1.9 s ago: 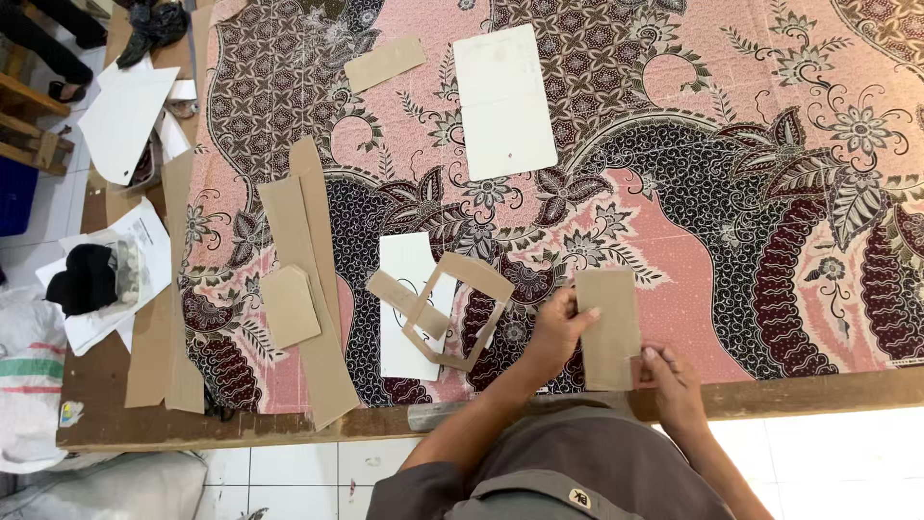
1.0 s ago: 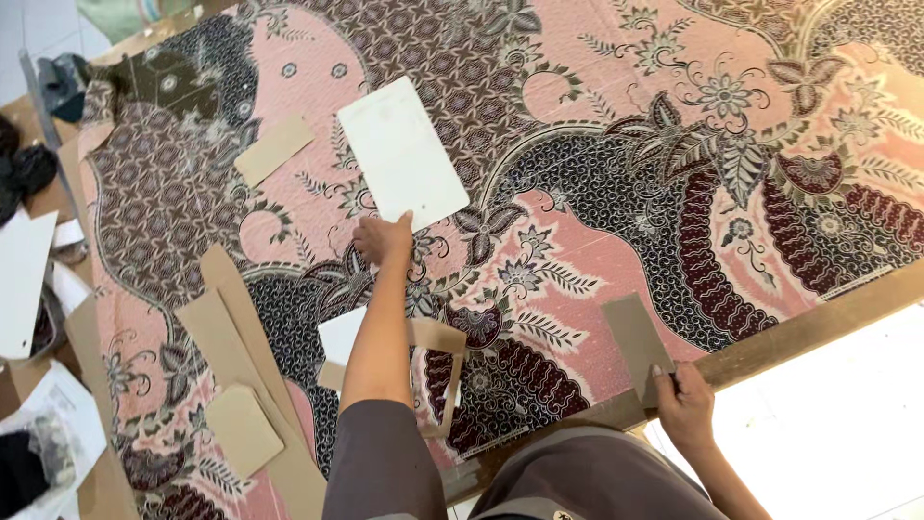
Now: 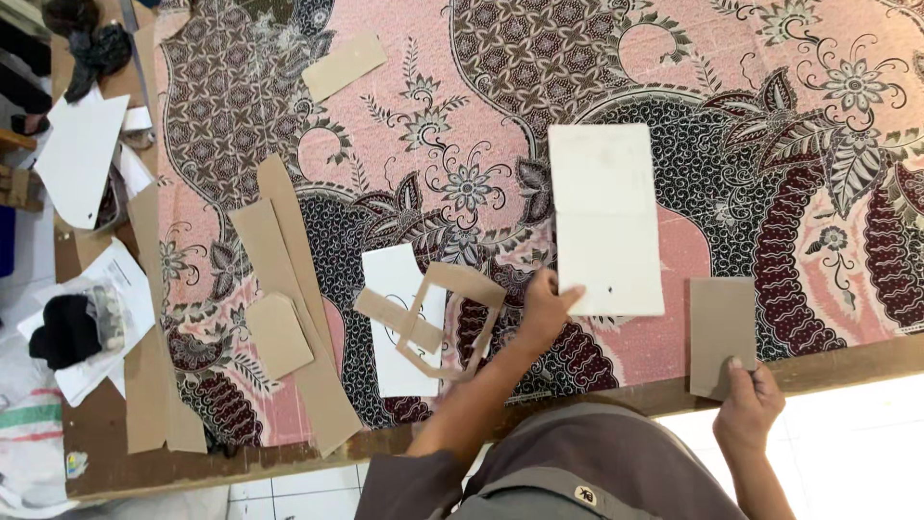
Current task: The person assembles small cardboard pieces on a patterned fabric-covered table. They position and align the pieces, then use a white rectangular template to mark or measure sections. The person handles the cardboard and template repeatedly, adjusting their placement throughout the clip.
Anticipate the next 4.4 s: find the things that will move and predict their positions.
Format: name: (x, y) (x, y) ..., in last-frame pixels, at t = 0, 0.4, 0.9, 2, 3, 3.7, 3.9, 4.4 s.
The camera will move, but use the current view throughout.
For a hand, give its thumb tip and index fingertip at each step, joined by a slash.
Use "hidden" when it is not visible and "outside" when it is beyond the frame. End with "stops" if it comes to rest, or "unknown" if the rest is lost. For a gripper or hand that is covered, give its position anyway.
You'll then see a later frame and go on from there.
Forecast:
small brown cardboard pattern piece: (722, 337) (730, 330) (639, 327) (557, 311) (585, 284) (583, 291) stops
white rectangular template: (605, 220) (621, 272) (626, 267) (634, 278) (697, 278) (705, 274) (731, 265) (743, 270)
left hand: (580, 290)/(565, 287) (590, 337)/(574, 319) (624, 360)/(614, 356) (549, 339)/(556, 340) (573, 302)/(581, 297) (574, 312)/(584, 306) stops
right hand: (735, 366)/(729, 365) (745, 360)/(748, 369) (677, 355)/(673, 356) (686, 350)/(680, 351) (706, 336)/(709, 346) (716, 332)/(705, 328) (735, 327)/(726, 323) (696, 347)/(707, 348)

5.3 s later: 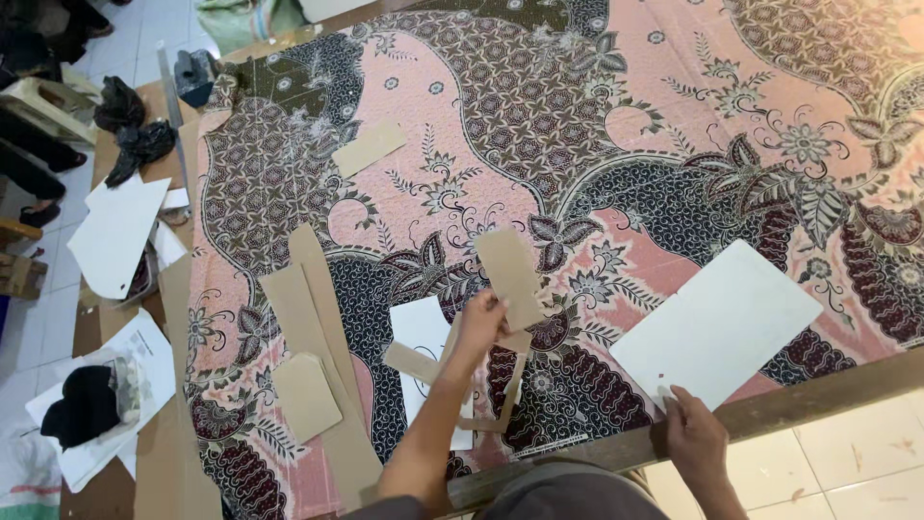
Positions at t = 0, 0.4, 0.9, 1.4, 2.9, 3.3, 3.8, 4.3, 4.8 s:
small brown cardboard pattern piece: (510, 279) (465, 214) (475, 198) (476, 200) (473, 207) (475, 210) (477, 210) (476, 215) (472, 171)
white rectangular template: (716, 331) (707, 328) (706, 327) (704, 335) stops
left hand: (508, 300)/(511, 298) (468, 237)/(471, 234) (477, 221)/(475, 217) (471, 228)/(472, 226) (469, 223)/(458, 198) (470, 223)/(462, 202) (470, 226)/(463, 200) (469, 228)/(456, 204) (463, 180)/(457, 165)
right hand: (670, 402)/(675, 388) (655, 397)/(662, 391) (651, 399)/(656, 396) (646, 406)/(649, 397) stops

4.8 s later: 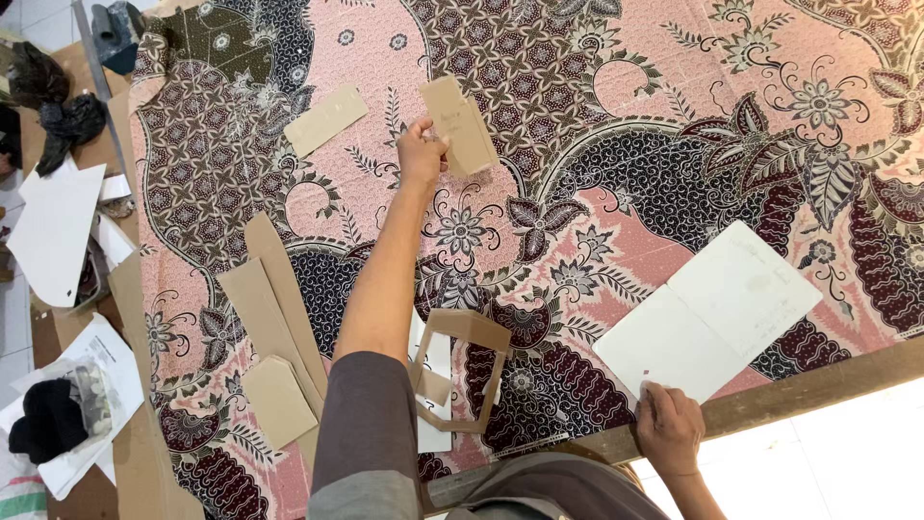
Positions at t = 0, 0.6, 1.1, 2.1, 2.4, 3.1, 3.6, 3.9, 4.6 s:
small brown cardboard pattern piece: (459, 127) (464, 167) (465, 167) (445, 158) (448, 165) (449, 176) (451, 182) (452, 183) (449, 172)
left hand: (449, 139)/(442, 120) (454, 178)/(447, 162) (453, 182)/(447, 169) (433, 172)/(430, 158) (439, 178)/(433, 164) (439, 188)/(431, 174) (440, 193)/(431, 180) (440, 194)/(430, 182) (436, 180)/(433, 170)

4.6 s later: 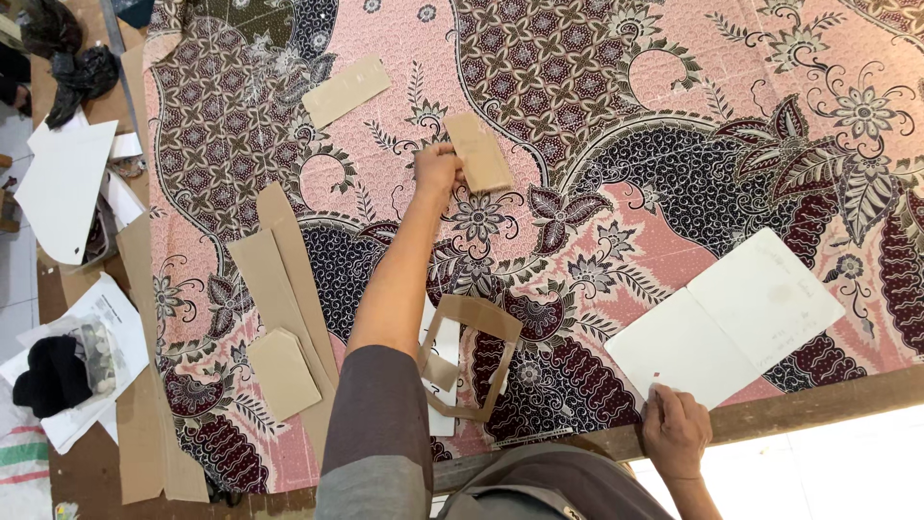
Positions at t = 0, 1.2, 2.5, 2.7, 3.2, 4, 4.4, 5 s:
small brown cardboard pattern piece: (478, 152) (473, 157) (473, 161) (475, 160) (475, 159) (462, 165) stops
white rectangular template: (725, 325) (723, 324) (720, 332) (720, 331) (722, 331) (697, 329) stops
left hand: (463, 159)/(461, 148) (440, 175)/(435, 163) (480, 194)/(467, 156) (480, 194)/(467, 157) (481, 194)/(466, 157) (411, 169)/(401, 144) (468, 204)/(452, 168) (472, 200)/(460, 162)
right hand: (652, 396)/(656, 389) (652, 393)/(654, 387) (646, 400)/(650, 392) (646, 400)/(651, 390) (646, 402)/(650, 392) (672, 366)/(675, 362) (645, 355)/(647, 342) (631, 346)/(632, 334)

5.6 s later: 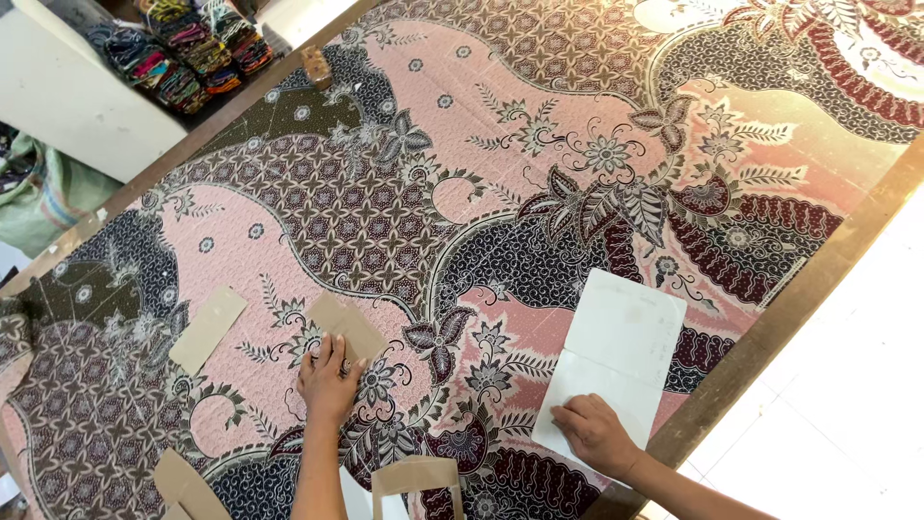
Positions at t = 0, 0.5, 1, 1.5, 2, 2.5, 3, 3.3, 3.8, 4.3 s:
small white tailor's chalk: hidden hidden hidden hidden (543, 408) (483, 411) (443, 393) (436, 378) (419, 362) (393, 379)
left hand: (365, 361)/(341, 337) (364, 364)/(338, 338) (358, 367)/(332, 340) (352, 373)/(329, 344) (358, 374)/(342, 343) (360, 373)/(343, 344) (357, 391)/(347, 358) (369, 390)/(347, 355) (371, 399)/(356, 364) (364, 397)/(360, 368)
right hand: (556, 425)/(554, 412) (557, 427)/(553, 415) (552, 430)/(547, 420) (550, 434)/(544, 425) (545, 416)/(541, 410) (487, 417)/(484, 411) (446, 400)/(440, 392) (438, 385)/(436, 381) (420, 363)/(421, 363) (398, 379)/(403, 376)

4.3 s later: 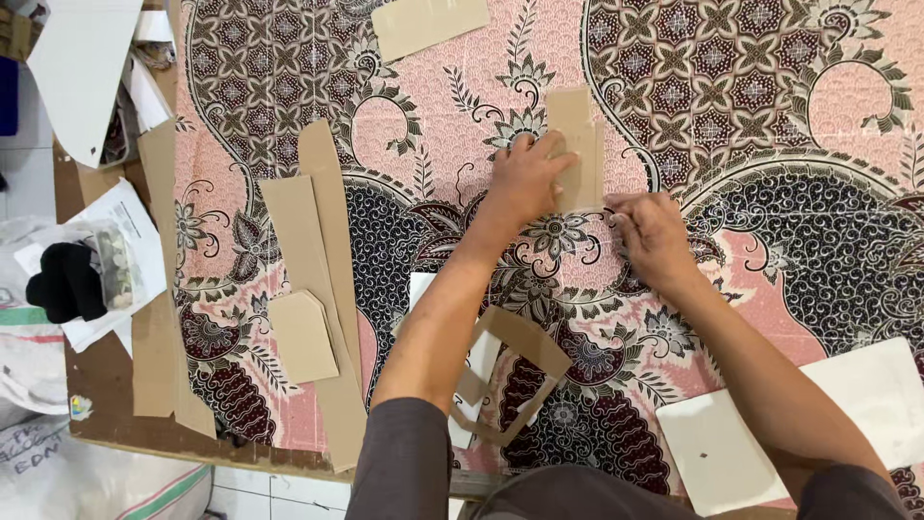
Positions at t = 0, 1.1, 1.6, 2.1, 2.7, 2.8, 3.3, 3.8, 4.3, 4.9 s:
small white tailor's chalk: (608, 211) (600, 210) (574, 146) (549, 82) (546, 92) (546, 94) (552, 88) hidden hidden hidden
left hand: (556, 195)/(575, 160) (567, 194)/(573, 151) (563, 197)/(578, 126) (564, 186)/(577, 120) (563, 189)/(579, 122) (561, 190)/(579, 121) (561, 187)/(579, 118) (565, 183)/(573, 115) (564, 168)/(570, 95) (560, 178)/(573, 103)
right hand: (614, 217)/(621, 218) (599, 232)/(608, 233) (615, 200)/(618, 202) (563, 89)/(560, 81) (553, 93)/(551, 95) (554, 93)/(550, 94) (561, 89)/(554, 86) (555, 95)/(553, 86) (559, 81)/(564, 73) (559, 86)/(558, 82)

